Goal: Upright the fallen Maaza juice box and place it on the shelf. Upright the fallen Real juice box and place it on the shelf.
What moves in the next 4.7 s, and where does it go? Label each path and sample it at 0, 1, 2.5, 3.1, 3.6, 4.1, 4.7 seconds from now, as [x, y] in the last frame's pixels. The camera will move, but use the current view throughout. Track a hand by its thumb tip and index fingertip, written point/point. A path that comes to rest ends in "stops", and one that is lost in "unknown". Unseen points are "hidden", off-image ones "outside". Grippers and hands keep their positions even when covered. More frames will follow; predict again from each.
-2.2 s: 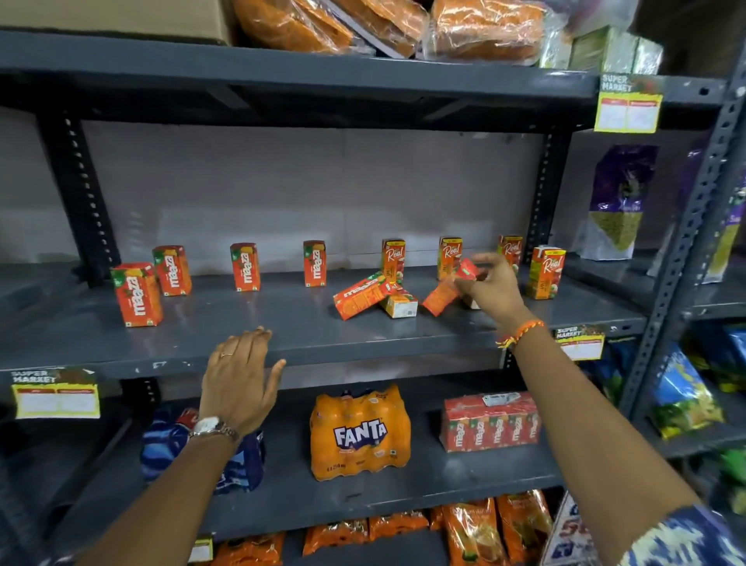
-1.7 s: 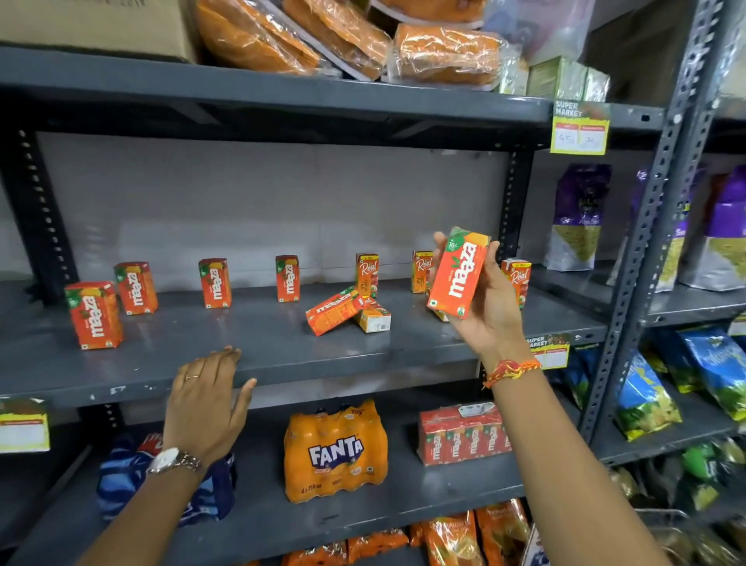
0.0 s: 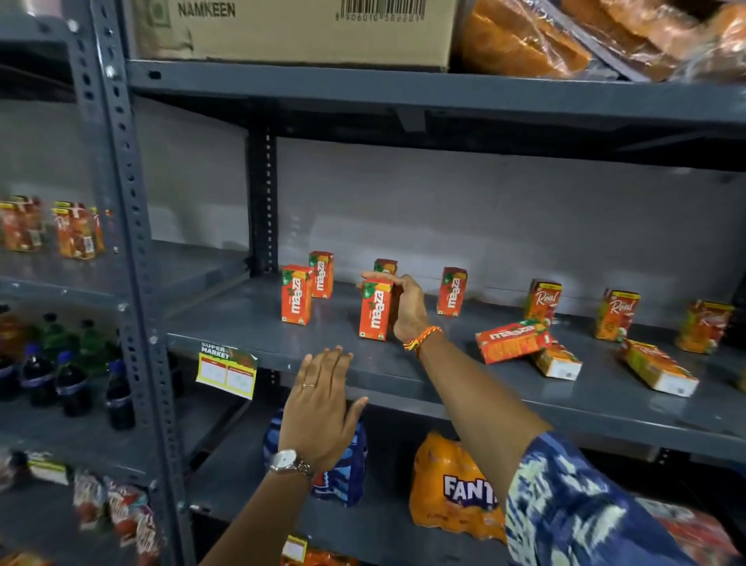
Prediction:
red-orange Maaza juice box: [513, 341] [512, 338] [493, 314] [455, 321] stops
orange Real juice box: [556, 359] [556, 359] [556, 359] [556, 359] [556, 359] [533, 348] [647, 320]
left hand: [364, 396]/[346, 359] [416, 391]/[400, 364] [417, 389]/[402, 364] [415, 390]/[401, 365] [425, 385]/[403, 357] [488, 413]/[468, 377] [490, 412]/[469, 377]
right hand: [396, 275]/[365, 281] [527, 344]/[533, 316] [515, 287]/[490, 278] [479, 298]/[455, 293] [564, 338]/[572, 356] [542, 351]/[544, 356] [649, 352]/[639, 332]

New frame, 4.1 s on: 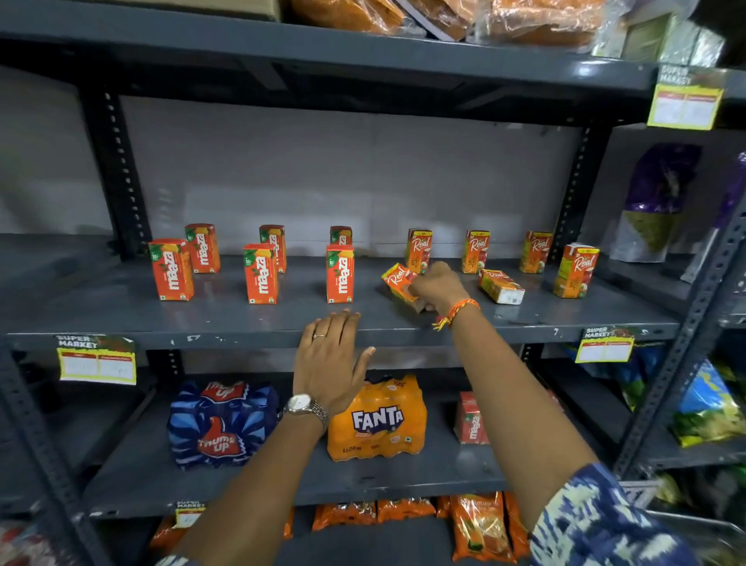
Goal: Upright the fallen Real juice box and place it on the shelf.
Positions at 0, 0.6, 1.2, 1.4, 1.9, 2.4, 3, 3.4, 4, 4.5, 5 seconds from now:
orange Real juice box: [406, 286] [462, 241] [468, 244] [444, 258] [428, 272] stops
orange Real juice box: [501, 286] [501, 286] [501, 286] [501, 286] [501, 286] [501, 286] [496, 284] [513, 247] [536, 249] [506, 270] [509, 269]
left hand: [369, 345]/[353, 319] [370, 343]/[353, 319] [372, 343]/[355, 319] [371, 345]/[354, 320] [374, 344]/[355, 318] [402, 341]/[378, 309] [425, 339]/[409, 315] [428, 340]/[409, 317] [425, 341]/[408, 317] [425, 342]/[409, 317] [432, 299]/[411, 292]
right hand: [412, 286]/[414, 291] [461, 264]/[459, 252] [460, 266]/[466, 255] [440, 275]/[442, 269] [428, 289]/[433, 280] [500, 271]/[508, 272] [496, 279]/[502, 289] [518, 265]/[507, 263] [535, 271]/[534, 257] [506, 285]/[511, 273] [553, 282]/[571, 272]

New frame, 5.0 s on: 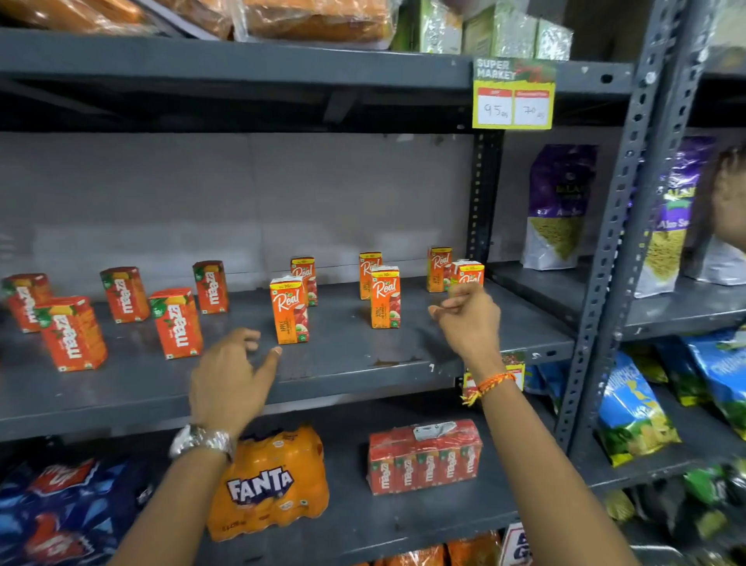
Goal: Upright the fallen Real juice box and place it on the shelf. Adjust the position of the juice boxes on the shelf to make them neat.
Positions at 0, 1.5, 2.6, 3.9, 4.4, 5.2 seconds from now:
red-orange Maaza juice box: [71, 334] [71, 334] [71, 334] [93, 328] [92, 328] [99, 328]
orange Real juice box: [289, 309] [303, 304] stops
orange Real juice box: [386, 296] [386, 296] [386, 299] [371, 301] stops
left hand: [280, 346]/[260, 338] [313, 333]/[300, 320] [302, 344]/[273, 307] [87, 355]/[87, 345] [85, 356]/[82, 346] outside
right hand: [431, 308]/[450, 294] [404, 312]/[433, 284] [386, 325]/[393, 309] [194, 344]/[200, 325] [196, 344]/[207, 323] [214, 393]/[241, 372]

